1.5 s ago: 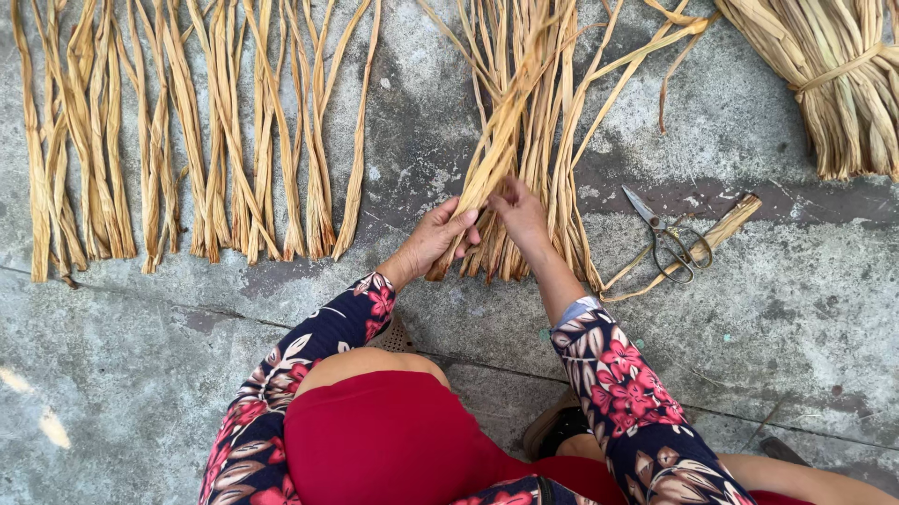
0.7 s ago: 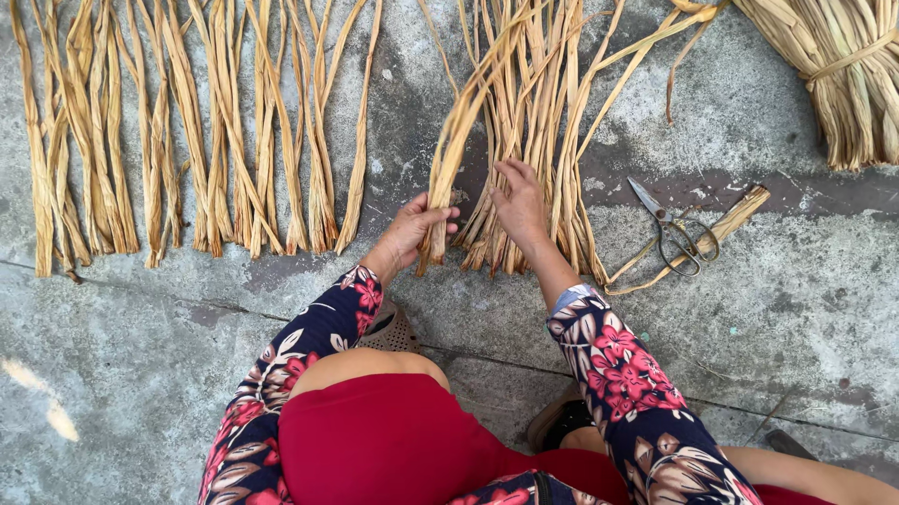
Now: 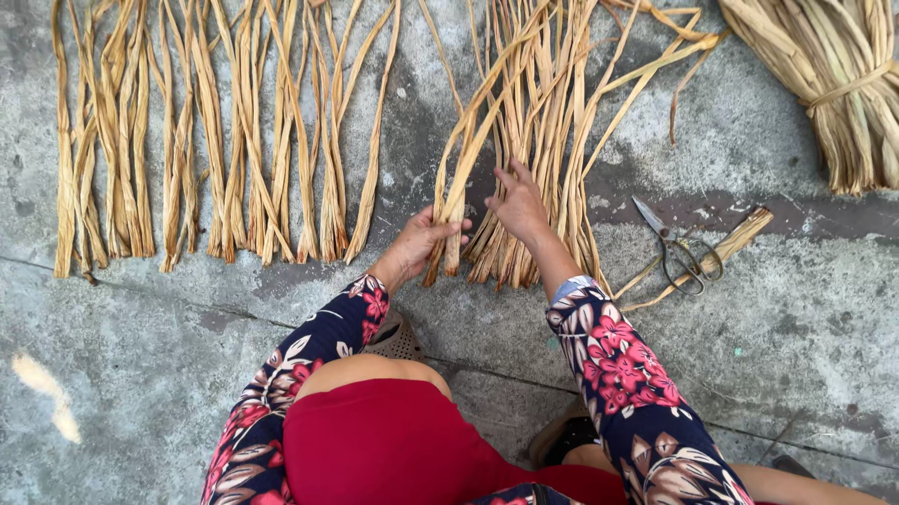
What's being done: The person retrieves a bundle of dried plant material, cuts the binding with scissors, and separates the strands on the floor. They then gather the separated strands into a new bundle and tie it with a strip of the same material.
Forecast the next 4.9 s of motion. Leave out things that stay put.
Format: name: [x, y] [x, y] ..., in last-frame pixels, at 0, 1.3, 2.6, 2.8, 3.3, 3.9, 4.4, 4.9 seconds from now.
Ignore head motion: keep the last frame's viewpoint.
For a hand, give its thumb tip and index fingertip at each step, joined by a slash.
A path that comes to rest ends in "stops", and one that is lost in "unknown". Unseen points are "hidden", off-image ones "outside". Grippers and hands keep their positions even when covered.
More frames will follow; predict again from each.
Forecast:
handful of dried stalks: [464, 147] [459, 160] [448, 148] [450, 145] [469, 145] [430, 75] [394, 114] [403, 137]
left hand: [455, 225]/[457, 212] [455, 198]/[474, 188] [440, 171]/[459, 168] [452, 182]/[471, 199] [470, 204]/[482, 208] [453, 127]/[459, 125] [410, 175]/[410, 172] [398, 232]/[387, 224]
right hand: [488, 204]/[500, 172] [488, 191]/[499, 159] [475, 199]/[478, 180] [458, 216]/[461, 196] [484, 196]/[482, 193] [514, 190]/[503, 193] [513, 208]/[504, 207] [529, 205]/[523, 199]

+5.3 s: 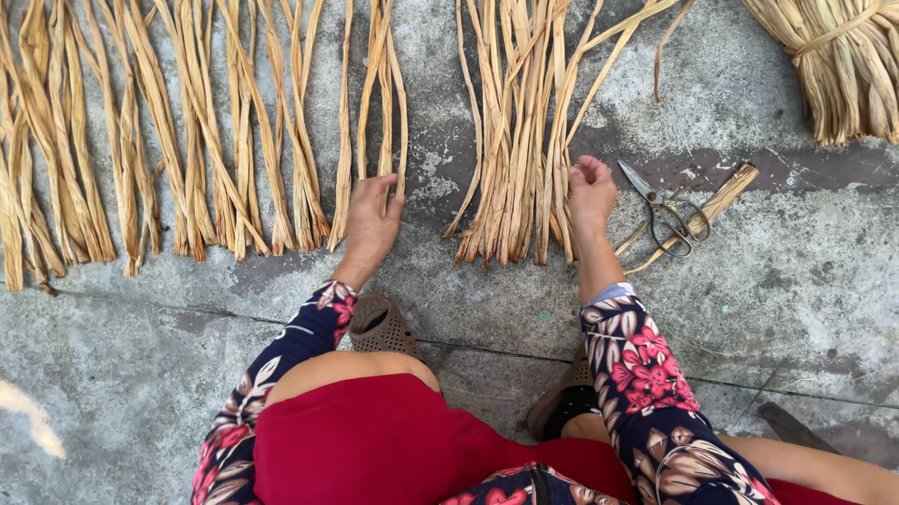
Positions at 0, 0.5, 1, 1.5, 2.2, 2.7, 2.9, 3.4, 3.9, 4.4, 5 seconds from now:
metal scissors: [660, 209] [660, 209] [664, 208] [745, 274] [723, 318] stops
cut binding strip: [708, 210] [708, 210] [708, 210] [708, 210] [711, 220] [613, 321] [468, 235] hidden hidden hidden hidden
loose sheaf of dried stalks: [520, 126] [520, 126] [520, 126] [520, 126] [520, 126] [520, 126] [520, 126] [520, 126] [520, 126] [535, 118] [616, 107]
left hand: [404, 197]/[392, 177] [457, 241]/[450, 202] [445, 241]/[444, 206] [434, 234]/[438, 210] [441, 200]/[445, 172] [569, 334]/[550, 335] [499, 205]/[478, 205] unknown
right hand: [571, 168]/[579, 159] [585, 180]/[598, 165] [619, 200]/[632, 188] [740, 246]/[754, 246] [704, 184]/[710, 191] [615, 282]/[612, 271] [615, 250]/[605, 230] [573, 201]/[567, 190] [549, 196]/[555, 192] [527, 190]/[529, 188] [590, 162]/[578, 132]

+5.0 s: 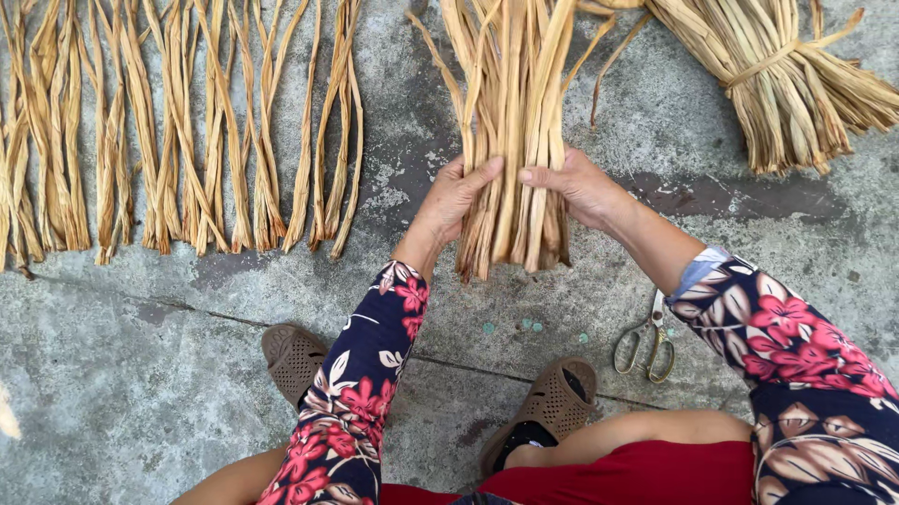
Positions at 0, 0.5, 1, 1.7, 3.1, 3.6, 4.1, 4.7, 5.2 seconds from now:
loose sheaf of dried stalks: [513, 119] [542, 136] [657, 92] [673, 100] [677, 89] [586, 132] [659, 116] [816, 110] [802, 117]
handful of dried stalks: hidden hidden [398, 112] [399, 77] [367, 155] stops
handful of dried stalks: hidden hidden hidden hidden hidden hidden [510, 133] [375, 94] [465, 69]
left hand: [495, 162]/[502, 158] [526, 171]/[527, 164] [433, 171]/[429, 152] [424, 33]/[424, 33] [437, 162]/[430, 146] [568, 163]/[564, 162] [519, 132]/[528, 130] [369, 50]/[381, 39] outside
right hand: [521, 177]/[518, 151] [535, 185]/[544, 149] [619, 127]/[634, 93] [644, 130]/[663, 88] [645, 116]/[660, 74] [570, 193]/[584, 147] [623, 148]/[632, 115] [800, 76]/[823, 57] [785, 96]/[805, 70]

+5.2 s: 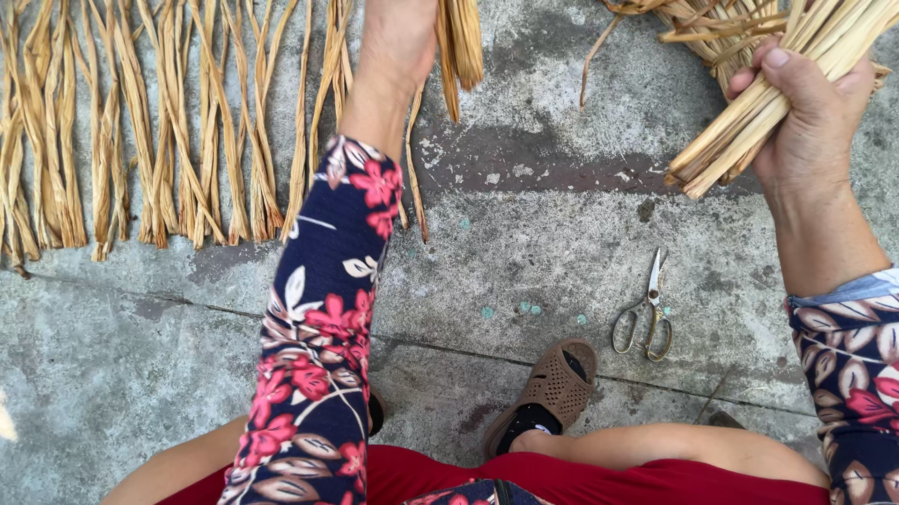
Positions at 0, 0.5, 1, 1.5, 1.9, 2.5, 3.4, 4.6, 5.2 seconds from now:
tied bundle of dried stalks: [723, 31] [723, 31] [723, 31] [723, 31] [723, 31] [723, 31] [752, 29] hidden hidden
loose sheaf of dried stalks: [787, 77] [748, 85] [733, 93] [727, 97] [733, 82] [516, 151] [421, 135] [480, 122] [545, 118]
handful of dried stalks: [457, 42] [457, 137] [434, 135] [417, 132] [429, 130] stops
left hand: outside [458, 165]/[461, 163] [432, 155]/[436, 152] [398, 138]/[401, 128] [439, 194]/[418, 171] [519, 153]/[550, 117] [454, 173]/[452, 143] [516, 150]/[511, 129] [571, 125]/[579, 93]
right hand: [770, 62]/[787, 37] [723, 81]/[741, 47] [704, 88]/[716, 59] [700, 95]/[713, 70] [698, 88]/[713, 60] [526, 240]/[523, 227] [716, 120]/[816, 55] unknown

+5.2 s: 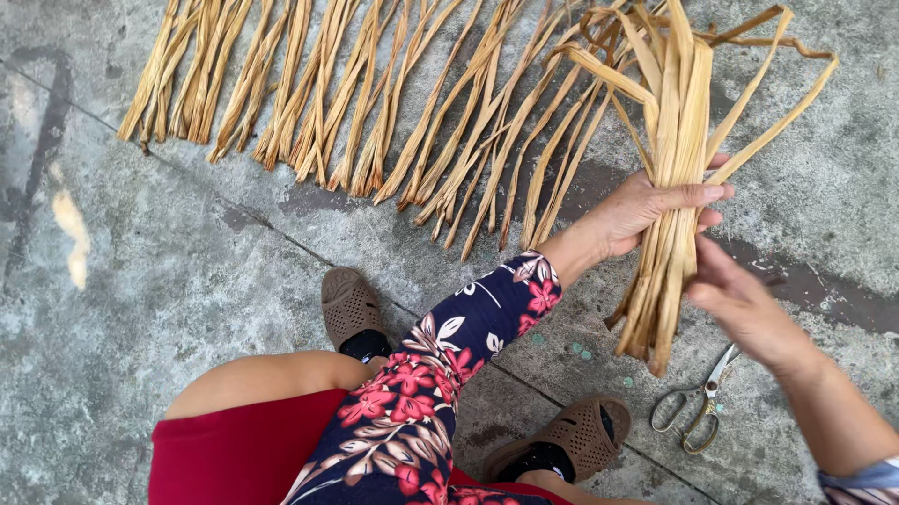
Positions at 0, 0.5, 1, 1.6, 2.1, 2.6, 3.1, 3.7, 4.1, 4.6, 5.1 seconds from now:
loose sheaf of dried stalks: [674, 175] [707, 154] [657, 177] [854, 103] [680, 170] [679, 177] [722, 189] [721, 186] [727, 194] [740, 200] [718, 190]
left hand: [703, 191]/[716, 163] [699, 235]/[701, 221] [645, 268]/[652, 247] [877, 33]/[865, 25] [631, 197]/[628, 217] [598, 197]/[600, 207] [568, 190]/[571, 186] [605, 276]/[627, 232] [585, 285]/[601, 258] [586, 306]/[618, 273] [585, 306]/[619, 293]
right hand: [694, 279]/[683, 239] [658, 263]/[657, 251] [622, 275]/[620, 265] [863, 86]/[873, 68] [630, 227]/[625, 228] [647, 235]/[644, 230] [663, 244]/[660, 240] [657, 243]/[655, 245] [667, 242]/[661, 248] [684, 241]/[681, 243] [672, 246]/[673, 258]

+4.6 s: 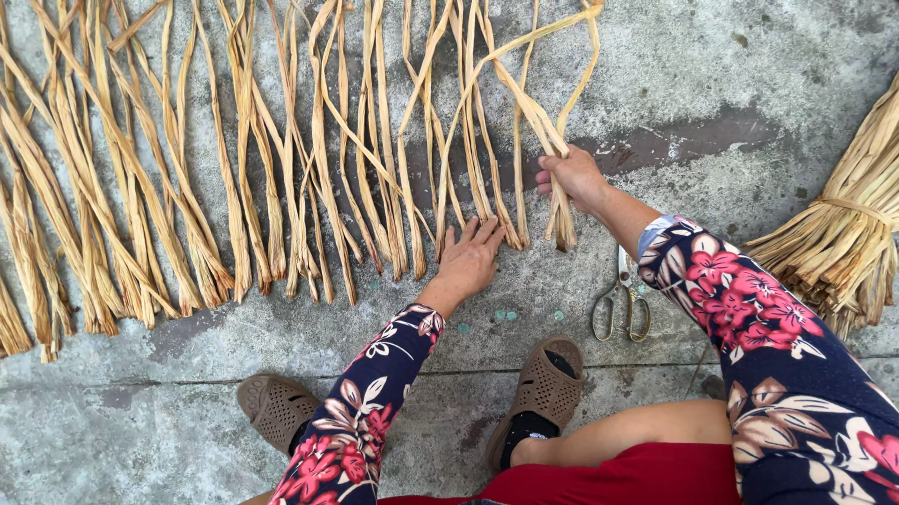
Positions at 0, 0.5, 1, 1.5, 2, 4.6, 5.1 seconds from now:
metal scissors: [621, 293] [621, 293] [621, 293] [621, 293] [621, 293] [639, 294] [738, 401]
tied bundle of dried stalks: [850, 224] [850, 224] outside [898, 176] outside [258, 67] hidden
loose sheaf of dried stalks: [537, 123] [510, 126] [511, 127] [511, 127] [511, 127] [511, 127] hidden
left hand: [493, 266]/[502, 221] [492, 267]/[514, 237] [487, 248]/[495, 234] [502, 248]/[508, 238] [532, 222]/[536, 201] outside unknown
right hand: [540, 159]/[540, 160] [532, 170]/[541, 177] [808, 177]/[898, 171] [816, 243]/[861, 248] [810, 198]/[869, 160] [629, 314]/[661, 286] [754, 221]/[779, 161]

